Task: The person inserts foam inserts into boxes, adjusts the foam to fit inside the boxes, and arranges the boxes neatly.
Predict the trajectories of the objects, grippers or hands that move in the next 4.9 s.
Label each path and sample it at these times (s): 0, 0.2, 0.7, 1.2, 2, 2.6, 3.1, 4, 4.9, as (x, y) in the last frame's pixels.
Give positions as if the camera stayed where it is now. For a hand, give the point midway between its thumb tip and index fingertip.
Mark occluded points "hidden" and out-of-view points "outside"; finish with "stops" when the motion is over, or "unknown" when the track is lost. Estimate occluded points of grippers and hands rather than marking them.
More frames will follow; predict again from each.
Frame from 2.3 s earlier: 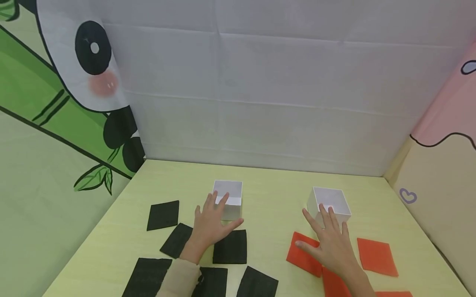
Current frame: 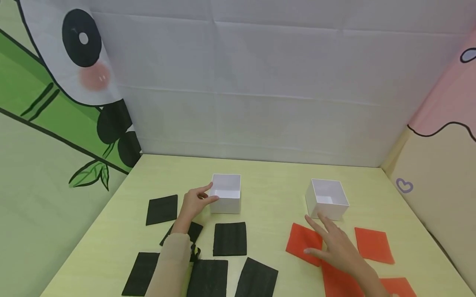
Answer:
red foam square: (304, 244) (304, 244) (304, 244) (304, 244) (305, 243) (304, 240) (301, 233) (295, 224) (279, 211)
right hand: (297, 232) (299, 236) (300, 242) (300, 248) (301, 246) (303, 238) (301, 226) (296, 214) (282, 203)

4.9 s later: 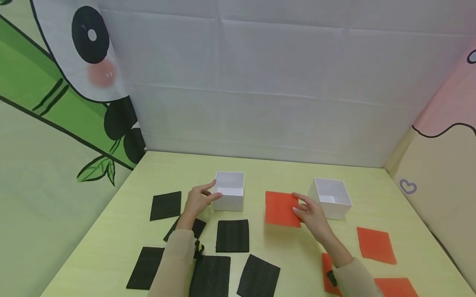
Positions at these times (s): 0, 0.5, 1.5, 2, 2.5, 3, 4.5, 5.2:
red foam square: (283, 209) (273, 200) (255, 190) (250, 180) (240, 176) (230, 179) stops
right hand: (285, 201) (278, 194) (260, 184) (255, 173) (244, 169) (234, 171) (231, 178) (229, 183)

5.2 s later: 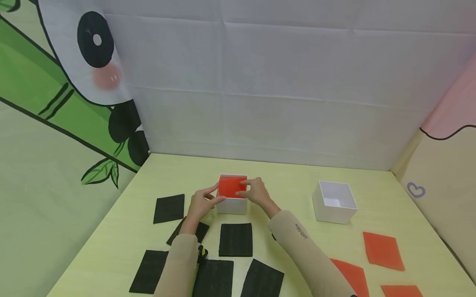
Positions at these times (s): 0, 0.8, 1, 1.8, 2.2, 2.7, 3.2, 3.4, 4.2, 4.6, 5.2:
right hand: (232, 187) (224, 183) (223, 185) (225, 185) (226, 184) (225, 187) (223, 188) (223, 191) (237, 195) (251, 194) (269, 202)

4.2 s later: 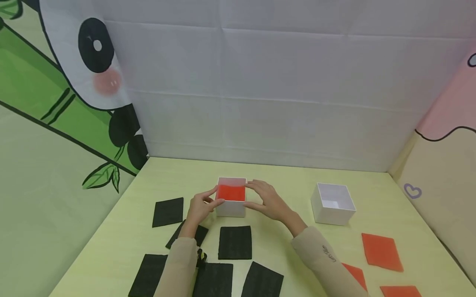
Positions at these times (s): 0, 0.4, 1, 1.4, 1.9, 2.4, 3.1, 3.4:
right hand: (238, 194) (252, 194) (270, 201) (279, 207) (290, 216) (304, 228) (317, 247) (321, 258)

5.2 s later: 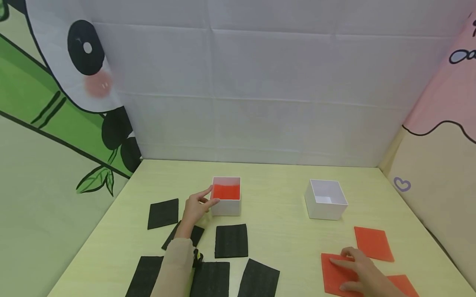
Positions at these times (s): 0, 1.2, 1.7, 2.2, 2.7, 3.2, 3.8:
red foam square: (341, 276) (333, 268) (322, 257) (308, 246) (293, 229) (283, 217) (268, 202)
right hand: (325, 272) (332, 254) (321, 243) (308, 233) (296, 219) (285, 208) (272, 197)

